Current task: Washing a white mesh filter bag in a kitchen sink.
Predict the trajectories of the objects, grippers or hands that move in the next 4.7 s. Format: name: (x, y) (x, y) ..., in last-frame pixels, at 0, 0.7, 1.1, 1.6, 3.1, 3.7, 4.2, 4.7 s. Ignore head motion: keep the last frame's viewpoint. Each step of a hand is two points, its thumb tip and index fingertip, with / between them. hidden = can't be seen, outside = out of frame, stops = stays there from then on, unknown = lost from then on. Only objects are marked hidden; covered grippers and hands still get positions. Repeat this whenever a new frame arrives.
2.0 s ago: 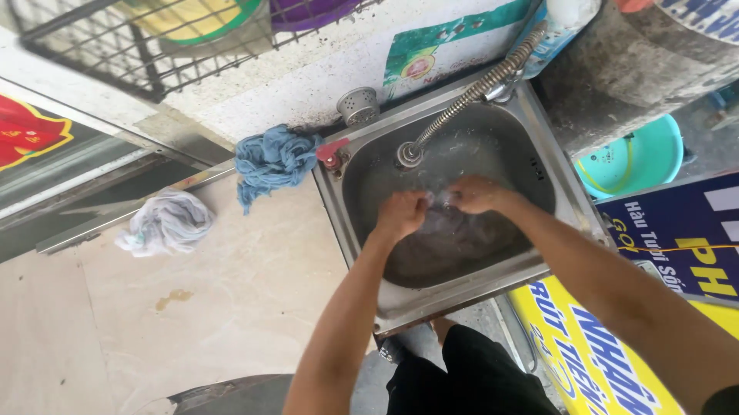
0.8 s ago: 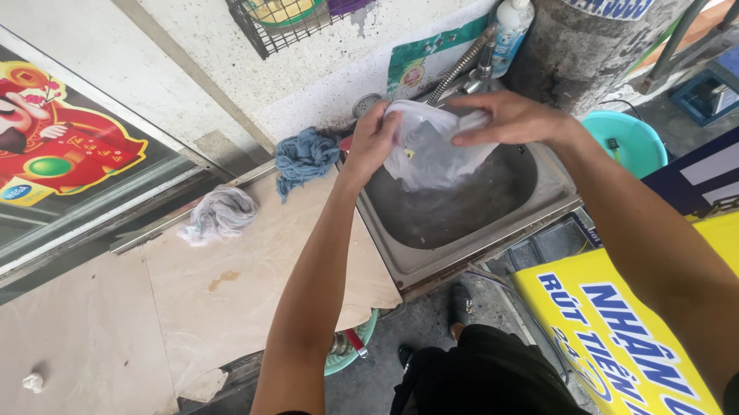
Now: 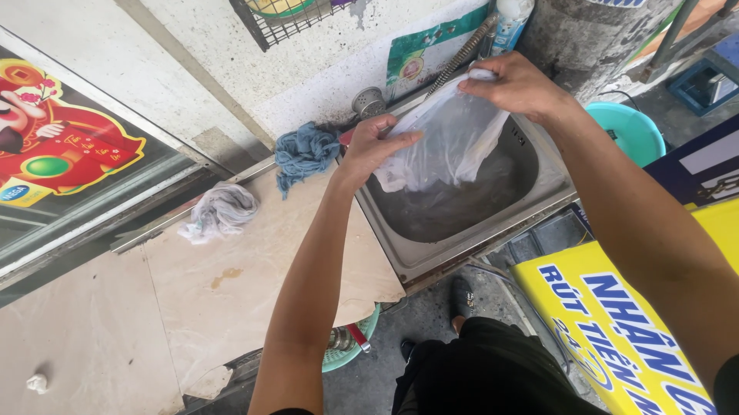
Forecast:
white mesh filter bag: (441, 138) (445, 138) (446, 134) (445, 133) (443, 122) (447, 122) (450, 133) (452, 141)
left hand: (416, 138)/(407, 138) (413, 133)/(421, 133) (410, 142)/(418, 141) (414, 137)/(415, 135) (418, 155)/(408, 147) (418, 170)/(404, 158) (417, 168)/(408, 165) (424, 177)/(417, 175)
right hand: (462, 88)/(462, 85) (461, 84)/(460, 81) (464, 74)/(461, 70) (464, 71)/(460, 65) (446, 53)/(439, 43) (458, 50)/(456, 39) (470, 73)/(470, 65) (470, 84)/(465, 75)

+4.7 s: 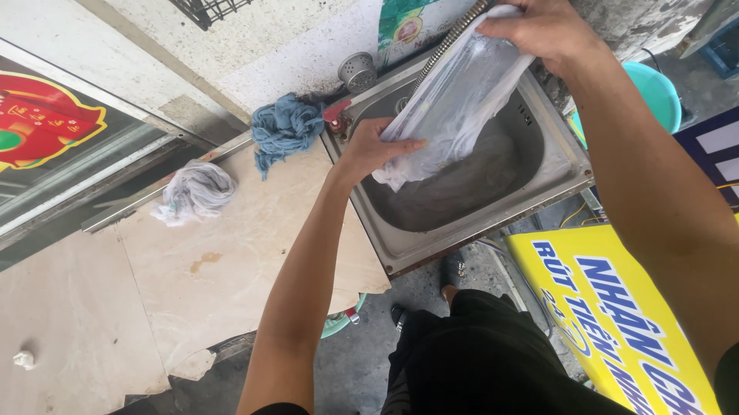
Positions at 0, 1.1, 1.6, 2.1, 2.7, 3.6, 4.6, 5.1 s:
white mesh filter bag: (454, 101) (419, 177) (432, 108) (442, 102) (446, 91) (440, 111) (441, 94) (417, 110)
left hand: (420, 143)/(412, 139) (401, 167)/(392, 166) (370, 90)/(368, 96) (367, 78)/(363, 80) (364, 60)/(359, 65) (399, 83)/(409, 95) (347, 84)/(352, 86) (341, 70)/(353, 82)
right hand: (481, 32)/(476, 19) (428, 157)/(429, 155) (513, 71)/(511, 56) (517, 39)/(511, 39) (512, 26)/(517, 31) (483, 69)/(473, 51) (523, 48)/(517, 57) (495, 95)/(491, 83)

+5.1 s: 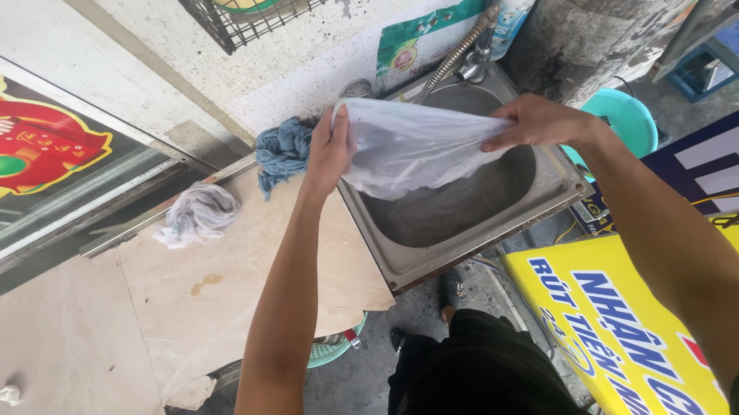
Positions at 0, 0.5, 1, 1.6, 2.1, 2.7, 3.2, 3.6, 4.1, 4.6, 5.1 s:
white mesh filter bag: (416, 145) (436, 148) (421, 187) (433, 160) (433, 146) (416, 152) (430, 156) (422, 166) (408, 161) stops
left hand: (346, 112)/(356, 122) (377, 137)/(376, 140) (393, 176)/(377, 167) (392, 177)/(387, 155) (369, 144)/(361, 124) (341, 103)/(352, 110) (410, 157)/(394, 134) (398, 139)/(383, 131) (387, 122)/(372, 117) (365, 117)/(351, 113) (365, 115)/(351, 112)
right hand: (485, 130)/(480, 120) (498, 107)/(494, 109) (440, 155)/(448, 154) (461, 125)/(465, 116) (479, 92)/(481, 91) (445, 123)/(439, 98) (448, 121)/(438, 95) (453, 138)/(429, 84) (430, 144)/(410, 94) (436, 120)/(418, 91) (435, 131)/(415, 83)

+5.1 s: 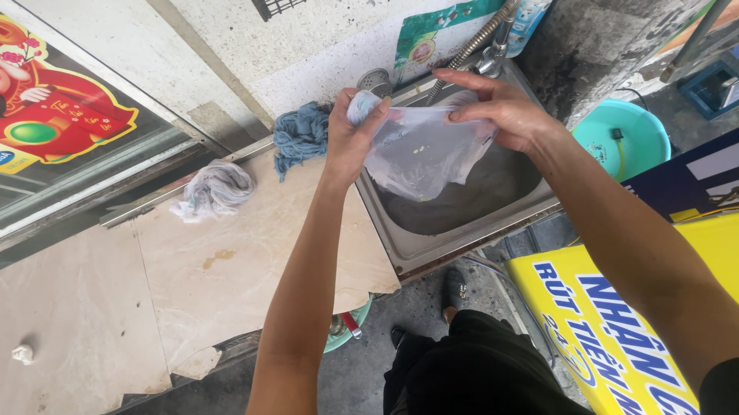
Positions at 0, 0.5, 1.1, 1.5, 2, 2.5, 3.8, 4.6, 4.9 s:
white mesh filter bag: (423, 148) (429, 149) (425, 148) (422, 142) (425, 150) (425, 148) (431, 188) (480, 104) (472, 122)
left hand: (385, 103)/(370, 100) (399, 100)/(385, 101) (406, 88)/(395, 90) (397, 75)/(390, 75) (425, 125)/(418, 96) (429, 120)/(414, 70) (398, 181)/(391, 173) (408, 97)/(415, 72) (403, 102)/(401, 91)
right hand: (454, 121)/(436, 74) (452, 115)/(433, 85) (435, 123)/(420, 88) (426, 144)/(411, 115) (434, 122)/(427, 111) (441, 122)/(425, 105) (439, 164)/(444, 156) (553, 38)/(532, 47) (546, 62)/(528, 57)

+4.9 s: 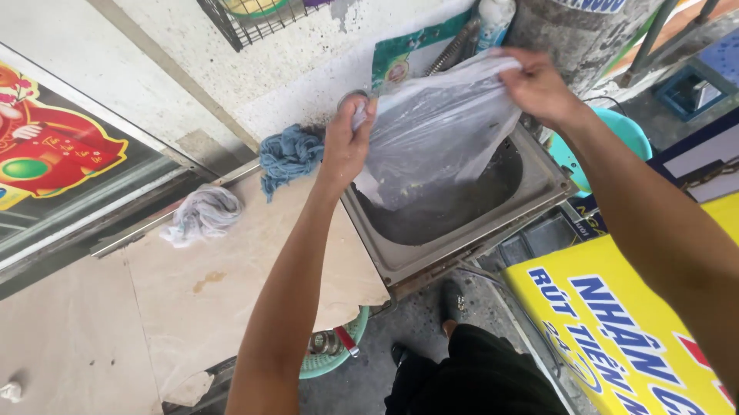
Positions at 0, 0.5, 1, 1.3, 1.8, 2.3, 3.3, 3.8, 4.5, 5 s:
white mesh filter bag: (436, 134) (420, 142) (413, 146) (423, 150) (417, 188) (418, 188) (413, 132) (415, 132) (404, 142) (403, 143)
left hand: (369, 119)/(367, 109) (363, 80)/(369, 87) (343, 107)/(343, 103) (370, 162)/(369, 162) (409, 194)/(404, 190) (401, 177)/(398, 171) (355, 110)/(365, 117) (399, 128)/(403, 120) (386, 112)/(385, 104) (381, 112)/(381, 100)
right hand: (500, 74)/(484, 71) (444, 123)/(445, 112) (465, 120)/(454, 89) (475, 110)/(464, 99) (425, 183)/(423, 177) (428, 174)/(427, 171) (453, 88)/(443, 93) (430, 89)/(421, 77) (404, 137)/(403, 134) (408, 131)/(411, 128)

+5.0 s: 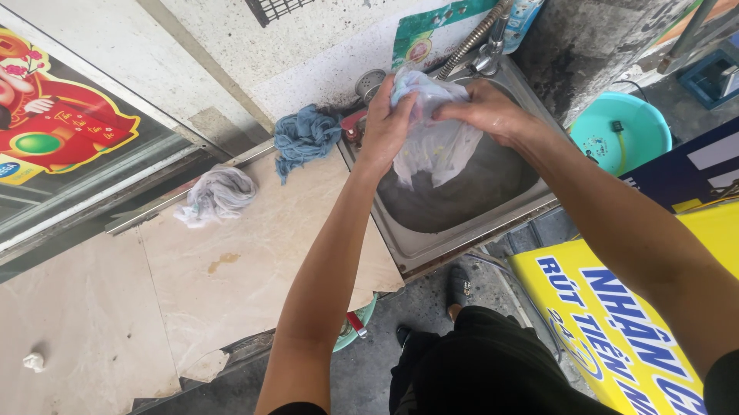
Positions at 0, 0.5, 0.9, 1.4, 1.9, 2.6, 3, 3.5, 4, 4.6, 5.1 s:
white mesh filter bag: (433, 127) (428, 128) (429, 129) (426, 126) (429, 139) (449, 179) (452, 185) (440, 164) (449, 165) (446, 169) (444, 169)
left hand: (413, 92)/(413, 78) (408, 90)/(408, 81) (411, 93)/(409, 81) (402, 88)/(400, 81) (408, 104)/(408, 97) (420, 161)/(412, 150) (420, 165)/(416, 157) (417, 149)/(430, 154) (438, 156)/(434, 157) (427, 145)/(424, 136) (422, 146)/(420, 135)
right hand: (440, 114)/(441, 110) (442, 120)/(434, 114) (439, 119)/(438, 119) (442, 120)/(436, 121) (447, 135)/(439, 129) (439, 160)/(443, 166) (435, 158)/(437, 161) (440, 152)/(443, 156) (445, 144)/(444, 150) (445, 157)/(448, 159) (445, 155)/(443, 157)

